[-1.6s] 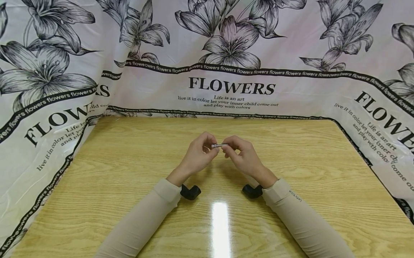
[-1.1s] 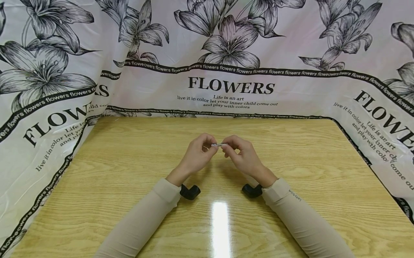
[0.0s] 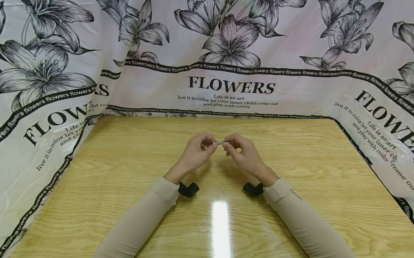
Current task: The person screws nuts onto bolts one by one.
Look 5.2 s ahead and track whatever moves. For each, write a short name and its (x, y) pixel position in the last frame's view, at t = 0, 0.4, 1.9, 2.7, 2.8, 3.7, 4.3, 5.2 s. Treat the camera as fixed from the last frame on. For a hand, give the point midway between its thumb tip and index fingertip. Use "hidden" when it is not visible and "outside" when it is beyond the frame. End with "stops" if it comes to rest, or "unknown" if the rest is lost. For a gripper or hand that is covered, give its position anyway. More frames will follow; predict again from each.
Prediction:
silver metal bolt: (221, 143) (220, 144) (217, 143) (210, 147) (210, 147) (209, 150) stops
small silver nut: (215, 143) (214, 143) (211, 143) (204, 145) (204, 146) (204, 149) stops
left hand: (220, 144) (219, 144) (216, 145) (209, 146) (209, 147) (207, 150) (207, 150) (205, 148)
right hand: (227, 144) (226, 145) (222, 145) (216, 148) (216, 148) (215, 151) (215, 152) (219, 148)

